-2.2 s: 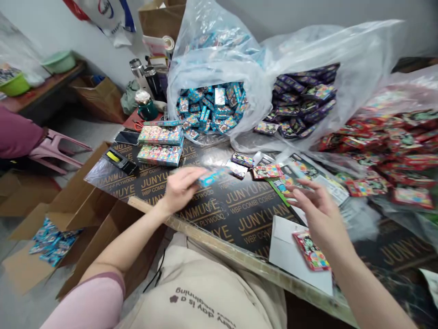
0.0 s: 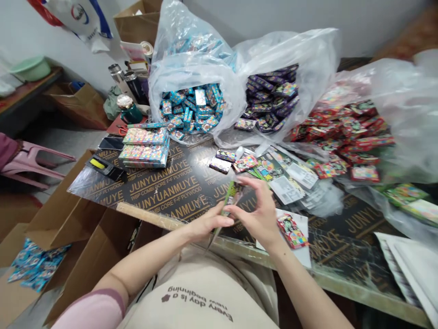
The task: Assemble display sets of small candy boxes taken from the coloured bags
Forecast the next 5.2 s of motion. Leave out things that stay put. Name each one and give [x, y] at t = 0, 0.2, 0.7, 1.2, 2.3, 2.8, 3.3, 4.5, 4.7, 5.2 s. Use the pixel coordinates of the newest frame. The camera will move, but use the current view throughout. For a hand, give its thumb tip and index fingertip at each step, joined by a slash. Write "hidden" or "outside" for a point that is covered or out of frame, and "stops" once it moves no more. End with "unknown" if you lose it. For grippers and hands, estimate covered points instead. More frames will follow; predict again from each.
printed candy display pouch: [223, 210] [224, 211] [219, 227] [225, 219] [235, 214] [244, 219] [253, 226] [194, 193] [190, 192] [191, 195]
blue candy box: hidden hidden hidden hidden hidden hidden hidden [202, 133] [207, 182] [225, 195]
right hand: [225, 200]/[238, 181] [225, 208]/[239, 203] [234, 212]/[230, 193] [233, 203]/[231, 198] [251, 193]/[251, 190] [256, 200]/[252, 199] [264, 204]/[258, 201] [199, 139]/[198, 134] [210, 169]/[204, 184] [227, 208]/[226, 184]

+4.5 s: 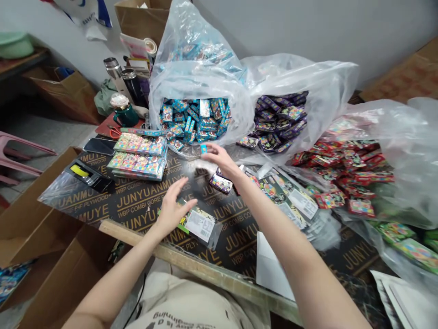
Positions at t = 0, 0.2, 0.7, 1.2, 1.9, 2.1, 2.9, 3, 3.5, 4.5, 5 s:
blue candy box: [206, 150] [209, 211] [228, 227] [227, 233] hidden hidden hidden hidden hidden hidden hidden
purple candy box: [220, 184] [220, 184] [220, 184] [220, 184] [220, 184] [221, 183] [220, 227] [220, 234] [229, 238] [228, 237] hidden
left hand: [195, 200]/[192, 182] [210, 208]/[207, 200] [217, 242]/[218, 210] [199, 237]/[211, 203] [201, 237]/[209, 202] [202, 240]/[212, 207] [227, 223]/[221, 220] [230, 228]/[222, 225] [240, 239]/[232, 233] [202, 245]/[219, 211] [208, 236]/[214, 198]
right hand: [202, 156]/[201, 150] [214, 195]/[205, 212] [229, 242]/[231, 215] [227, 249]/[233, 219] [237, 195]/[254, 176] [229, 185]/[238, 164] [228, 248]/[236, 216] [227, 255]/[235, 218] [226, 262]/[248, 218] [230, 256]/[232, 218] [233, 231]/[237, 206]

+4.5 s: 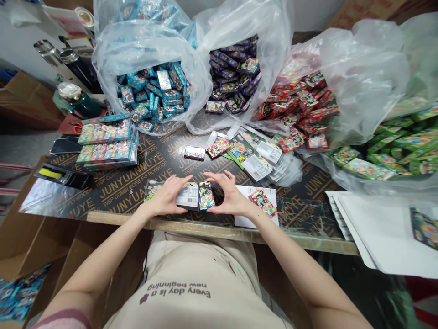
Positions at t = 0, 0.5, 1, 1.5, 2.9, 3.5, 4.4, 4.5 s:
red candy box: [218, 148] [218, 148] [210, 160] [200, 188] hidden hidden hidden hidden
green candy box: hidden hidden hidden hidden hidden [307, 152] [209, 191] [206, 197]
left hand: [184, 207]/[192, 175] [189, 199]/[185, 165] [196, 183]/[191, 171] [203, 181]/[191, 172] [189, 201]/[196, 178] [192, 201]/[204, 195] [190, 204]/[191, 171] [190, 206]/[193, 171]
right hand: [207, 209]/[203, 177] [205, 187]/[205, 165] [212, 168]/[209, 152] [200, 206]/[204, 180] [309, 154]/[319, 141] [305, 168]/[314, 149] [213, 200]/[205, 178] [211, 205]/[201, 183]

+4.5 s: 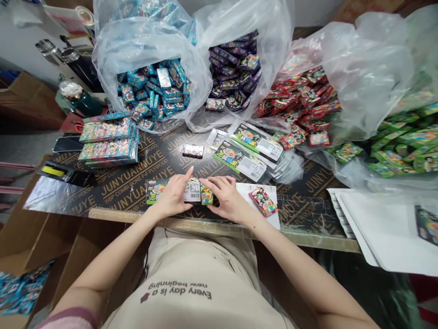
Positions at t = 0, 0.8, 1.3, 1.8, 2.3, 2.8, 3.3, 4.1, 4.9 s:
printed candy display pouch: [175, 192] [211, 193] [212, 195] [216, 195] [216, 198] [216, 198] [215, 197] [213, 200] [191, 187]
left hand: [190, 202]/[192, 168] [201, 165]/[206, 167] [207, 165]/[204, 166] [213, 170]/[211, 171] [217, 177]/[225, 178] [217, 178]/[223, 178] [217, 177]/[215, 180] [217, 178]/[210, 183] [185, 174]/[184, 162]
right hand: [211, 201]/[201, 180] [220, 160]/[227, 156] [228, 165]/[228, 165] [226, 169]/[226, 171] [253, 180]/[251, 182] [252, 186]/[252, 189] [260, 173]/[265, 174] [221, 174]/[213, 164] [280, 176]/[279, 175]

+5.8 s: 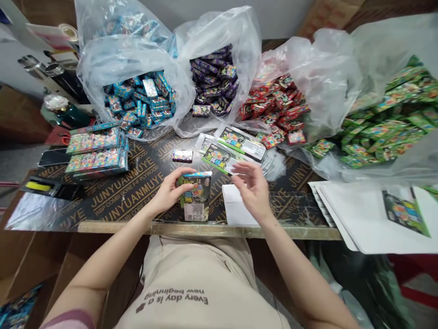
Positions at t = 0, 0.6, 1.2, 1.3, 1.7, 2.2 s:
printed candy display pouch: [195, 195] [194, 201] [189, 203] [189, 203] [191, 201] [121, 165]
left hand: [192, 184]/[195, 172] [194, 190]/[199, 189] [192, 189]/[188, 192] [195, 189]/[188, 193] [195, 188]/[189, 186] [124, 176]/[130, 163]
right hand: [234, 176]/[240, 166] [213, 185]/[209, 181] [187, 183]/[197, 185] [188, 182]/[197, 184] [189, 181]/[199, 175] [218, 162]/[219, 159]

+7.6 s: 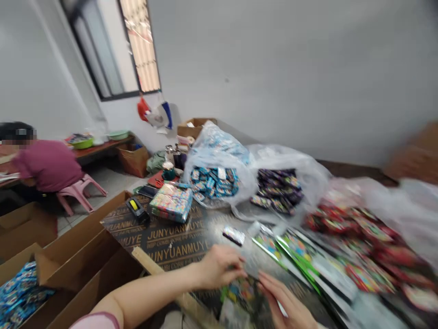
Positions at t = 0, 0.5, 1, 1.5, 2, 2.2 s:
printed candy display pouch: [241, 297] [225, 252] [197, 252] [198, 251] [194, 251] [192, 253]
blue candy box: hidden hidden hidden [222, 181] [221, 214] [225, 223]
left hand: [246, 273]/[246, 275] [211, 227]/[210, 223] [220, 287]/[225, 251] [222, 278]/[225, 251] [214, 284]/[223, 249] [200, 290]/[218, 253]

